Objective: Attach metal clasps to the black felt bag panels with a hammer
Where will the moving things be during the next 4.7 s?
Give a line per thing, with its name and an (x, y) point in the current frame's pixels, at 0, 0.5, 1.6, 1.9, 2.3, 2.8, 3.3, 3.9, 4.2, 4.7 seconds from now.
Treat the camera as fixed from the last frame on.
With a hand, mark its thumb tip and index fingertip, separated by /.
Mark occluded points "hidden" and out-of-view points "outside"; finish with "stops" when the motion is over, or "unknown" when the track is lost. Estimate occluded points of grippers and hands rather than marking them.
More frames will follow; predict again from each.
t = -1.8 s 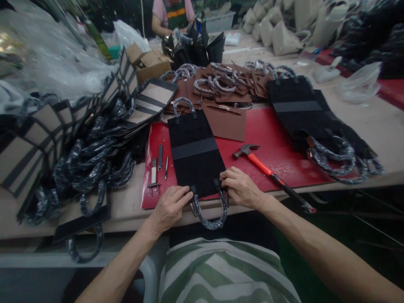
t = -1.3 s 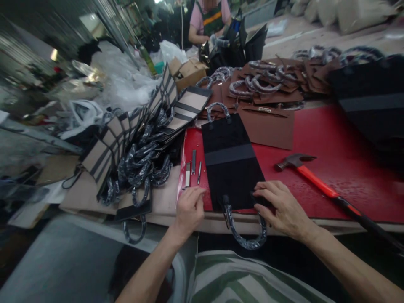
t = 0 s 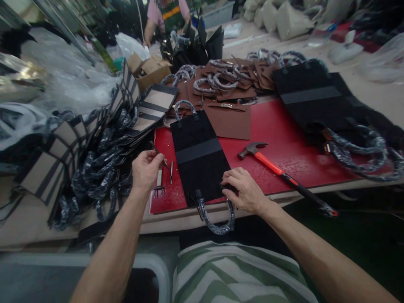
claw hammer with orange and black handle: (278, 173) (278, 173) (278, 173) (278, 173) (278, 173) (278, 173) (278, 173) (280, 188) (305, 164) (290, 198)
flat dark metal chisel punch: (158, 156) (169, 181) (195, 188) (194, 189) (198, 190) (199, 188) (201, 186) (205, 184) stops
left hand: (163, 155)/(160, 154) (179, 183)/(175, 176) (202, 190)/(203, 185) (202, 190)/(203, 185) (204, 190)/(205, 186) (205, 189)/(207, 186) stops
right hand: (224, 190)/(223, 187) (224, 190)/(222, 186) (225, 189)/(224, 186) (224, 188)/(223, 185) (225, 189)/(224, 186) (225, 189)/(224, 187) (226, 189)/(225, 186) (272, 186)/(274, 191) (278, 180)/(283, 194) (270, 204)/(278, 216)

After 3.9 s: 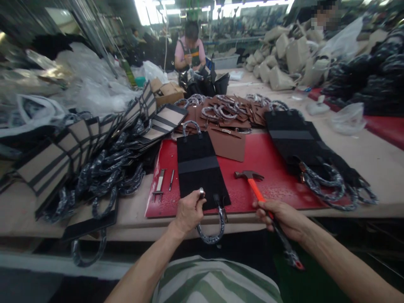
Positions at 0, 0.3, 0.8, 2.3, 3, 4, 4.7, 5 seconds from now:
claw hammer with orange and black handle: (263, 205) (278, 182) (267, 205) (250, 195) (250, 195) (252, 201) (304, 185) (257, 206)
flat dark metal chisel punch: (201, 194) (201, 193) (200, 194) (198, 181) (208, 184) (206, 190) stops
left hand: (201, 199)/(205, 195) (202, 199)/(205, 195) (201, 199)/(204, 197) (195, 195)/(196, 191) (202, 197)/(204, 193) (205, 198)/(208, 194) stops
right hand: (257, 203)/(258, 207) (259, 190)/(262, 202) (253, 206)/(258, 218) (213, 202)/(214, 183) (213, 203)/(214, 183) (246, 197)/(246, 201) (269, 190)/(268, 203) (254, 208)/(260, 218)

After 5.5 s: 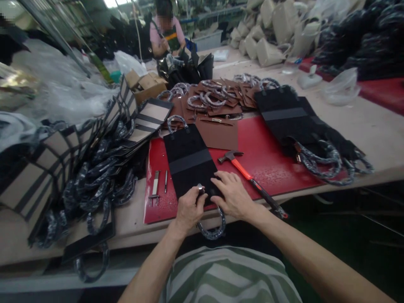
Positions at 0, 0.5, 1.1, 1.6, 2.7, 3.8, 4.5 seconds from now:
claw hammer with orange and black handle: (249, 178) (249, 178) (249, 178) (249, 178) (249, 178) (249, 178) (251, 191)
flat dark metal chisel punch: (201, 189) (171, 179) (158, 182) (162, 193) stops
thin round metal hole punch: (166, 181) (166, 181) (166, 181) (166, 175) (196, 187) (197, 193) (200, 193)
left hand: (204, 194)/(205, 190) (176, 187)/(175, 185) (158, 189)/(158, 190) (166, 178)/(165, 182) (202, 190)/(200, 186) (200, 195)/(203, 193) (201, 195)/(204, 194)
right hand: (214, 195)/(212, 179) (210, 199)/(208, 180) (211, 196)/(207, 179) (210, 198)/(208, 180) (210, 199)/(208, 180) (210, 199)/(208, 181) (244, 187)/(246, 191)

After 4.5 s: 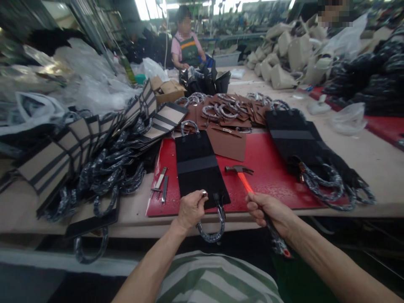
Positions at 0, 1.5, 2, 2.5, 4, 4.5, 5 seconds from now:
black felt bag panel with handles: (197, 165) (197, 165) (199, 164) (196, 169) (265, 142) (310, 142) (309, 136)
claw hammer with orange and black handle: (254, 199) (263, 203) stops
thin round metal hole punch: (204, 194) (204, 199) (199, 194) (177, 186) hidden hidden hidden
left hand: (205, 197)/(208, 196) (208, 202)/(210, 197) (205, 198)/(207, 198) (181, 186)/(181, 186) unknown
right hand: (248, 194)/(249, 199) (234, 209)/(237, 203) (225, 215)/(221, 208) (224, 213)/(230, 203) (332, 151)/(325, 166) (370, 158)/(371, 169) (346, 163)/(346, 171)

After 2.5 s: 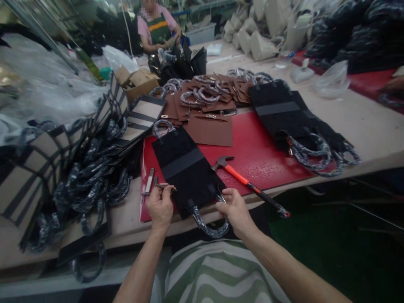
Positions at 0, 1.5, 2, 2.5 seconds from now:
black felt bag panel with handles: (182, 164) (247, 124) (293, 114) (293, 108)
right hand: (217, 204)/(223, 192) (317, 121)/(311, 138) (355, 121)/(356, 132) (332, 130)/(332, 138)

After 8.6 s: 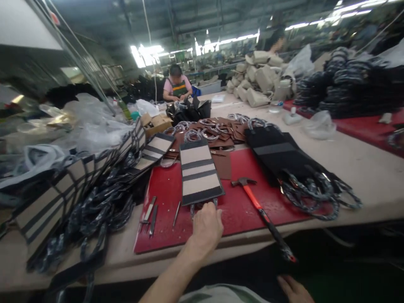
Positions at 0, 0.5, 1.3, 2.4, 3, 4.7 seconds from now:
black felt bag panel with beige backing: (199, 171) (205, 179) (207, 189) (187, 193) (212, 188) hidden
left hand: (217, 210)/(215, 212) (229, 245)/(231, 233) (206, 251)/(210, 244) (200, 224)/(196, 210) (211, 220)/(209, 209) (150, 200)/(148, 200)
right hand: (272, 271)/(271, 274) (242, 241)/(237, 244) (229, 227)/(228, 237) (209, 263)/(205, 238) (243, 222)/(245, 214) unknown

